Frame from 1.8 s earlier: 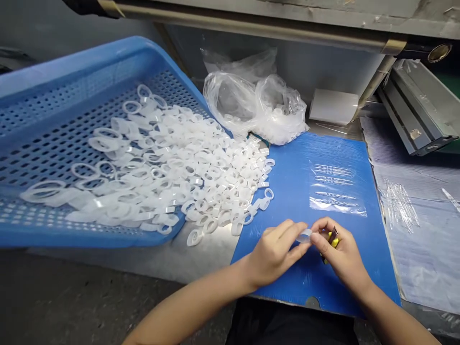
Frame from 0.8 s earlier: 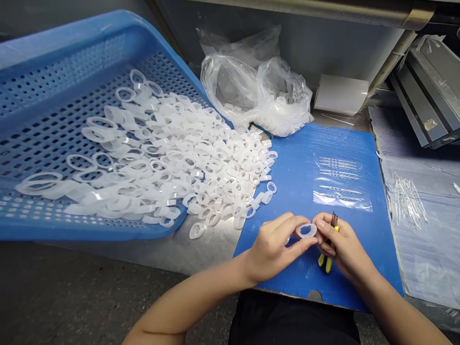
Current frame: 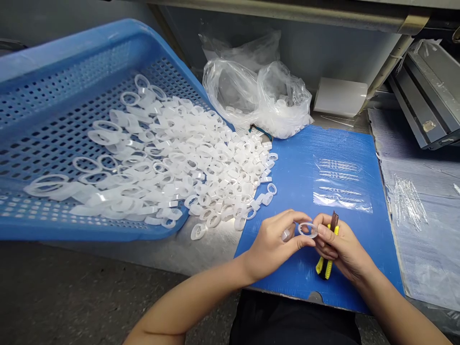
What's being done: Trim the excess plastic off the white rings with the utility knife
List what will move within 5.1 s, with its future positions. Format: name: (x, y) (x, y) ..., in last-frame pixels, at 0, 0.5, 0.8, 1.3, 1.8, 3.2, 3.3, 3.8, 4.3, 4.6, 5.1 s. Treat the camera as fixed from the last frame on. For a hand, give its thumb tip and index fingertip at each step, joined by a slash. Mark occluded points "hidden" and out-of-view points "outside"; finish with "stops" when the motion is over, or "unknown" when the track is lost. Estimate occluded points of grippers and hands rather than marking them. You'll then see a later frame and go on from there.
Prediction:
yellow and black utility knife: (328, 245) (330, 246) (329, 246) (332, 244) (332, 242) (344, 240) (344, 241) (340, 242) (338, 247) (339, 250) (338, 245)
left hand: (318, 240)/(310, 225) (309, 235)/(314, 219) (310, 233)/(315, 221) (318, 232)/(318, 226) (275, 94)/(271, 112) (317, 233)/(308, 227) (317, 234)/(307, 226) (319, 238)/(309, 233) (320, 243)/(308, 237) (310, 231)/(307, 230) (310, 233)/(311, 226)
right hand: (316, 224)/(317, 235) (313, 234)/(313, 236) (312, 236)/(316, 236) (303, 237)/(307, 239) (313, 231)/(308, 229) (319, 230)/(315, 227) (319, 230)/(315, 228) (313, 233)/(313, 237) (314, 238)/(309, 236) (312, 238)/(305, 239) (314, 233)/(312, 233)

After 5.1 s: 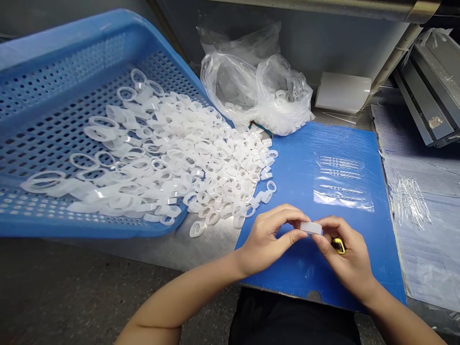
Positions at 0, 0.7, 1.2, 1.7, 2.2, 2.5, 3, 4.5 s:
yellow and black utility knife: (338, 245) (338, 247) (335, 247) (333, 244) (329, 250) (330, 246) (329, 246) (342, 246)
white plastic ring: (311, 228) (311, 230) (305, 234) (308, 236) (312, 236) (311, 238) (310, 236) (308, 231)
left hand: (309, 232)/(310, 225) (310, 233)/(308, 229) (304, 218)/(298, 239) (312, 240)/(308, 240) (318, 241)/(307, 241) (315, 234)/(300, 245) (311, 235)/(305, 240) (313, 240)/(308, 230)
right hand: (313, 232)/(311, 232) (312, 235)/(310, 235) (307, 238)/(308, 243) (311, 237)/(313, 251) (319, 219)/(315, 243) (311, 230)/(312, 246) (315, 228)/(313, 246) (318, 232)/(312, 228)

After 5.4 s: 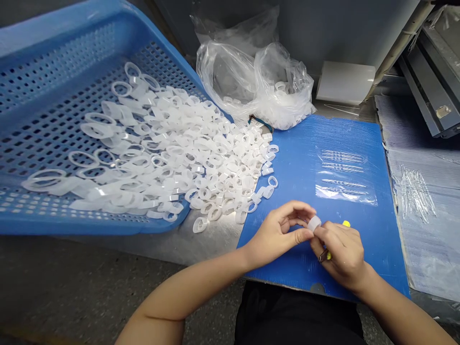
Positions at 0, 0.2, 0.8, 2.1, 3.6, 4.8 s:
yellow and black utility knife: (335, 242) (331, 246) (324, 229) (324, 227) (330, 234) (346, 248)
white plastic ring: (314, 223) (307, 220) (302, 215) (301, 215) hidden hidden
white plastic ring: (268, 192) (268, 192) (268, 192) (268, 192) (286, 202) (336, 247)
left hand: (316, 234)/(315, 216) (312, 229)/(315, 215) (305, 225)/(309, 206) (307, 223)/(309, 207) (283, 206)/(285, 212) (334, 269)/(347, 236)
right hand: (312, 233)/(306, 239) (311, 235)/(311, 232) (314, 224)/(311, 233) (314, 222)/(310, 228) (317, 222)/(308, 221) (345, 236)/(333, 248)

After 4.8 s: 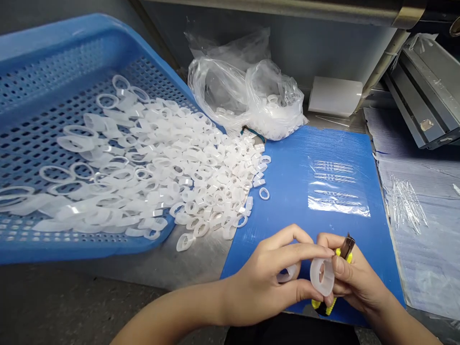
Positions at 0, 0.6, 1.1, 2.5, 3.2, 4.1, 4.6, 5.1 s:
yellow and black utility knife: (336, 271) (331, 264) (329, 266) (333, 264) (324, 265) (330, 266) (313, 244) (313, 243)
white plastic ring: (322, 276) (315, 255) (310, 252) (309, 272) (308, 246) (306, 244) (294, 235) (294, 237)
white plastic ring: (287, 271) (285, 258) (282, 253) (277, 267) (284, 247) (287, 244) (277, 241) (277, 242)
left hand: (324, 296)/(337, 258) (320, 271)/(327, 244) (313, 259)/(323, 239) (329, 307)/(321, 258) (313, 259)/(319, 232) (315, 246)/(320, 236) (298, 235)/(305, 226) (297, 239)/(305, 227)
right hand: (334, 259)/(324, 270) (321, 234)/(316, 253) (316, 242)/(309, 254) (320, 254)/(315, 270) (308, 240)/(302, 254) (308, 247)/(310, 262) (309, 245)/(305, 256) (309, 245)/(304, 258)

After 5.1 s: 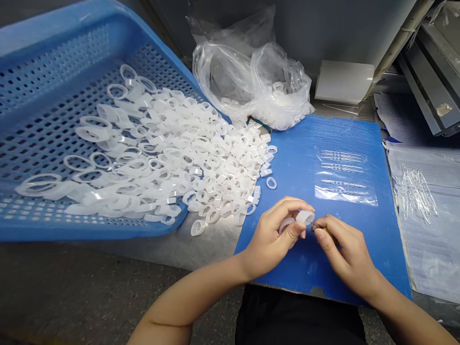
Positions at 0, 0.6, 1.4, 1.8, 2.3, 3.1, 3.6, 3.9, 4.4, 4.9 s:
yellow and black utility knife: (321, 228) (319, 229) (318, 227) (318, 226) (318, 227) (349, 224) (336, 227) (339, 232) stops
white plastic ring: (305, 218) (303, 212) (305, 221) (304, 221) (304, 221) (309, 223) (310, 226) (311, 228) stops
white plastic ring: (286, 225) (286, 226) (286, 226) (288, 226) (287, 226) (291, 229) (290, 232) (290, 235) (290, 238) (289, 235)
left hand: (306, 223)/(313, 213) (303, 204)/(311, 211) (307, 228)/(314, 214) (309, 228)/(313, 217) (309, 232)/(313, 216) (318, 228)/(318, 219) (311, 227)/(316, 216) (314, 234)/(318, 221) (319, 239)/(319, 226) (321, 240)/(320, 224)
right hand: (316, 230)/(312, 242) (318, 230)/(314, 243) (316, 229)/(310, 241) (317, 227)/(312, 234) (316, 229)/(311, 236) (326, 215)/(326, 228) (315, 222)/(315, 231) (321, 214)/(314, 224) (323, 216)/(317, 230) (323, 219)/(318, 234)

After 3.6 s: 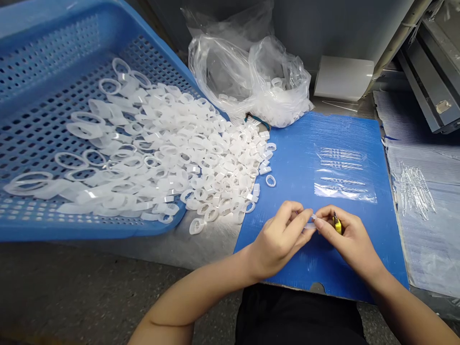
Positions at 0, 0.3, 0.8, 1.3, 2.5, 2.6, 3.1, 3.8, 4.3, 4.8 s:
yellow and black utility knife: (336, 224) (339, 230) (340, 231) (340, 232) hidden hidden hidden (336, 230) (333, 232) (334, 235)
white plastic ring: (310, 223) (311, 225) (312, 228) (312, 227) (312, 240) (313, 243) (314, 245) (309, 224) (310, 226) (316, 228)
white plastic ring: (291, 230) (290, 232) (290, 236) (290, 232) (284, 241) (284, 244) (285, 246) hidden hidden (283, 230)
left hand: (311, 225)/(316, 213) (315, 232)/(318, 218) (319, 236)/(319, 223) (321, 237)/(320, 222) (328, 260)/(318, 230) (329, 265)/(320, 233) (330, 269)/(322, 237) (312, 226)/(311, 219) (310, 227)/(314, 222) (316, 236)/(325, 222)
right hand: (315, 219)/(315, 228) (321, 211)/(314, 222) (323, 213)/(317, 227) (323, 216)/(318, 232) (313, 245)/(312, 266) (313, 247)/(310, 267) (310, 242)/(309, 259) (317, 214)/(315, 220) (315, 216)/(311, 223) (315, 232)/(315, 234)

